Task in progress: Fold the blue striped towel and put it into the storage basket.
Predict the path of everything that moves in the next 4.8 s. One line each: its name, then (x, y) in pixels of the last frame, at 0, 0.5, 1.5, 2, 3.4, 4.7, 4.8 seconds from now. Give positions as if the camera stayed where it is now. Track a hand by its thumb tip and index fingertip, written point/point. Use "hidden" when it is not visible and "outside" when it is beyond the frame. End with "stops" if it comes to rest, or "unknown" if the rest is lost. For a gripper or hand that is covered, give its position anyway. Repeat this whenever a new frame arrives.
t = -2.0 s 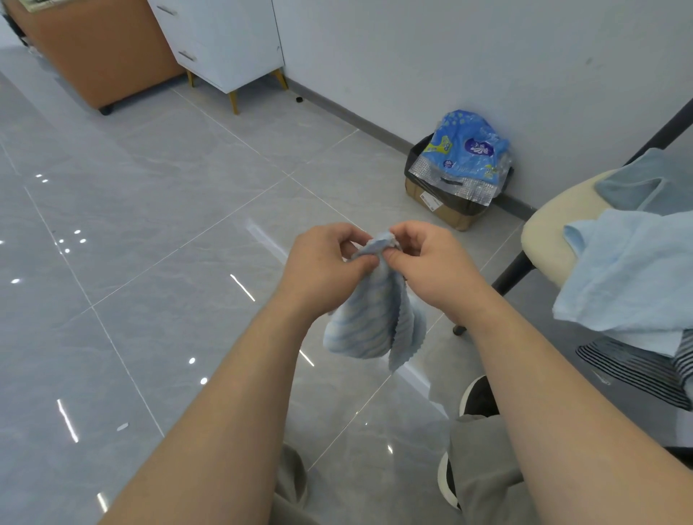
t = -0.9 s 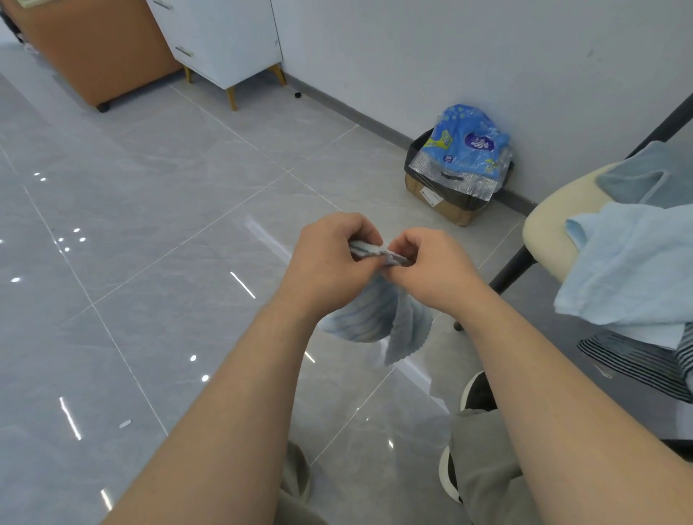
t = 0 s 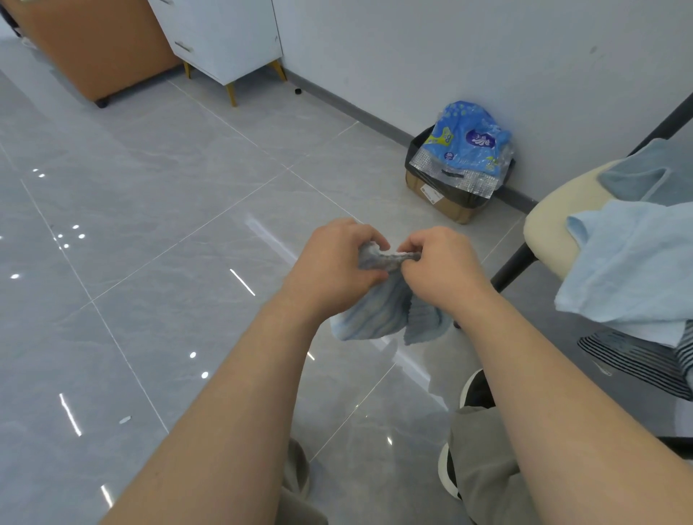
blue striped towel: (387, 301) (375, 310) (373, 300) (375, 298) (374, 279) (368, 297) (371, 300)
left hand: (387, 269)/(386, 246) (354, 240)/(378, 231) (350, 245)/(380, 242) (373, 261)/(377, 248) (341, 254)/(343, 232) (341, 260)/(360, 252) (345, 263)/(364, 255)
right hand: (413, 259)/(395, 258) (410, 257)/(394, 251) (413, 267)/(401, 252) (408, 268)/(396, 254) (455, 235)/(440, 237) (395, 290)/(371, 262) (386, 277)/(370, 267)

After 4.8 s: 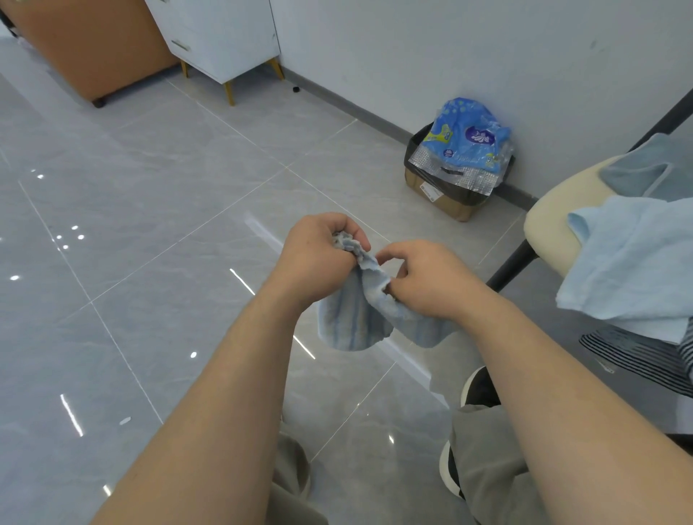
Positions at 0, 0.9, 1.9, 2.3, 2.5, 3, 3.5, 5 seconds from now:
blue striped towel: (370, 299) (368, 287) (376, 321) (369, 301) (365, 295) (371, 296) (376, 298) (403, 316)
left hand: (344, 262)/(363, 253) (381, 249)/(359, 243) (372, 265)/(399, 261) (387, 261)/(365, 251) (377, 257)/(356, 256) (374, 242)/(345, 231) (369, 258)/(349, 238) (273, 287)/(275, 267)
right hand: (386, 276)/(369, 265) (413, 259)/(403, 266) (409, 259)/(411, 248) (412, 243)/(417, 241) (415, 254)/(417, 240) (379, 266)/(400, 264) (390, 246)/(411, 233) (537, 238)/(549, 241)

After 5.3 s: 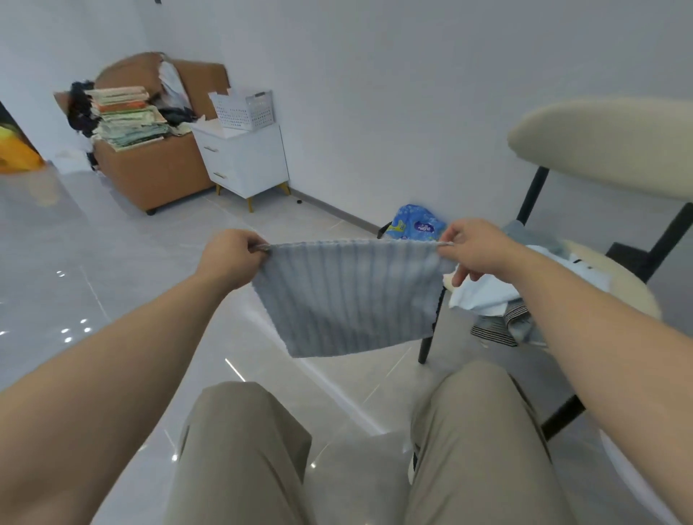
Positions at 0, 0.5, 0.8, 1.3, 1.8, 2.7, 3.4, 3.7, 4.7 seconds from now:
blue striped towel: (352, 294) (371, 321) (356, 322) (356, 328) (357, 304) (349, 331) (348, 328) (354, 334) (352, 296)
left hand: (262, 254)/(269, 255) (273, 262)/(275, 265) (264, 282)/(267, 283) (286, 293)/(285, 294) (335, 293)/(339, 294) (343, 306)/(346, 294) (304, 307)/(321, 302) (307, 313)/(322, 304) (327, 302)/(323, 286)
right hand: (441, 246)/(444, 244) (466, 242)/(464, 247) (444, 270)/(444, 270) (427, 272)/(430, 272) (378, 283)/(375, 288) (363, 307)/(353, 293) (370, 322)/(384, 320) (367, 315)/(391, 320) (372, 268)/(370, 262)

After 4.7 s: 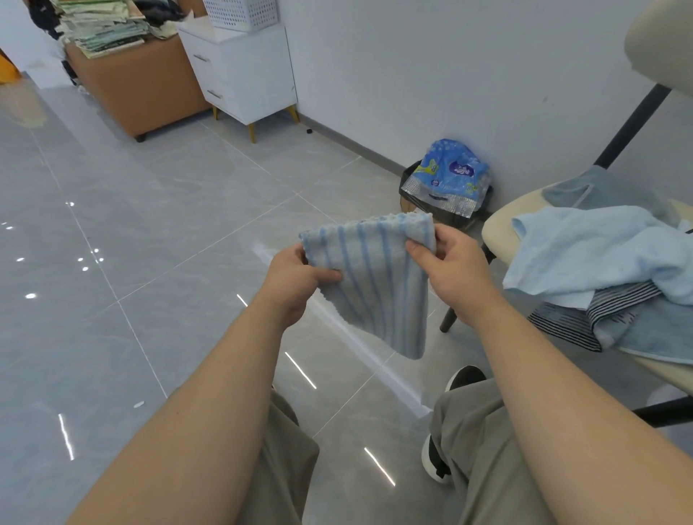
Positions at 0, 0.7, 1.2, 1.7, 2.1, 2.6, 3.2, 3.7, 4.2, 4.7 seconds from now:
blue striped towel: (376, 276) (385, 291) (381, 310) (381, 308) (377, 307) (374, 299) (380, 290) (393, 294) (404, 258) (397, 308)
left hand: (339, 279)/(335, 256) (354, 271)/(354, 261) (354, 273)/(358, 279) (354, 271)/(355, 264) (356, 256)/(355, 245) (357, 284)/(343, 241) (351, 269)/(348, 267) (350, 248)/(362, 268) (360, 261)/(360, 284) (374, 275)/(377, 268)
right hand: (408, 239)/(407, 230) (412, 228)/(408, 228) (401, 249)/(393, 251) (409, 256)/(423, 236) (420, 248)/(403, 252) (402, 285)/(403, 252) (407, 269)/(405, 262) (422, 247)/(410, 268) (398, 223)/(406, 196) (369, 261)/(393, 234)

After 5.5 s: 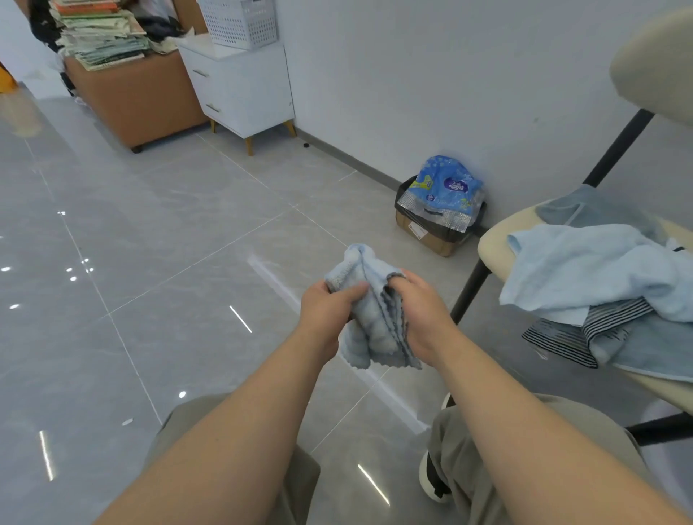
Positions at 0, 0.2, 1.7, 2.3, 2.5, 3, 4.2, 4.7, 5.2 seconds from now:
blue striped towel: (372, 308) (367, 293) (388, 283) (385, 290) (389, 284) (385, 286) (393, 199) (402, 173) (398, 154)
left hand: (368, 286)/(360, 282) (363, 304)/(367, 284) (279, 287)/(291, 279) (278, 292)/(283, 280) (287, 279)/(295, 268) (277, 289)/(292, 260) (317, 305)/(324, 287) (360, 319)/(375, 303) (379, 330)/(396, 304)
right hand: (381, 277)/(370, 277) (350, 302)/(356, 277) (485, 239)/(484, 248) (481, 240)/(478, 254) (480, 240)/(475, 251) (481, 240)/(475, 252) (363, 7)/(401, 28) outside outside

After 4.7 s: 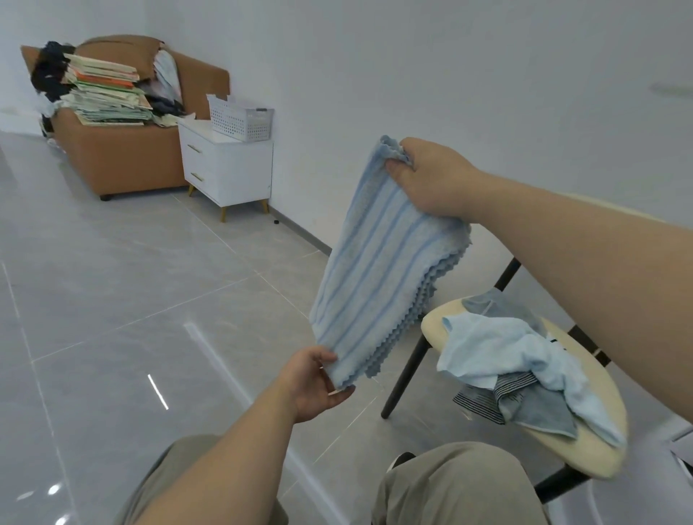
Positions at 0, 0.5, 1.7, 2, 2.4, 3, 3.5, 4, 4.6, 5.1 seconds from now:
blue striped towel: (381, 263) (380, 252) (365, 363) (357, 362) (360, 345) (363, 344) (351, 382) (352, 402) (345, 369) (355, 375)
left hand: (338, 365)/(347, 356) (353, 374)/(364, 357) (290, 358)/(303, 338) (287, 315)/(296, 329) (281, 315)/(291, 308) (289, 304)/(287, 280) (298, 340)/(280, 322) (356, 360)/(341, 338) (332, 357)/(312, 329) (320, 383)/(330, 362)
right hand: (388, 156)/(404, 173) (383, 142)/(393, 166) (454, 336)/(444, 336) (447, 332)/(436, 335) (451, 329)/(437, 326) (464, 323)/(455, 338) (429, 352)/(426, 363) (369, 344)/(346, 365) (369, 353)/(367, 383) (382, 368)/(377, 359)

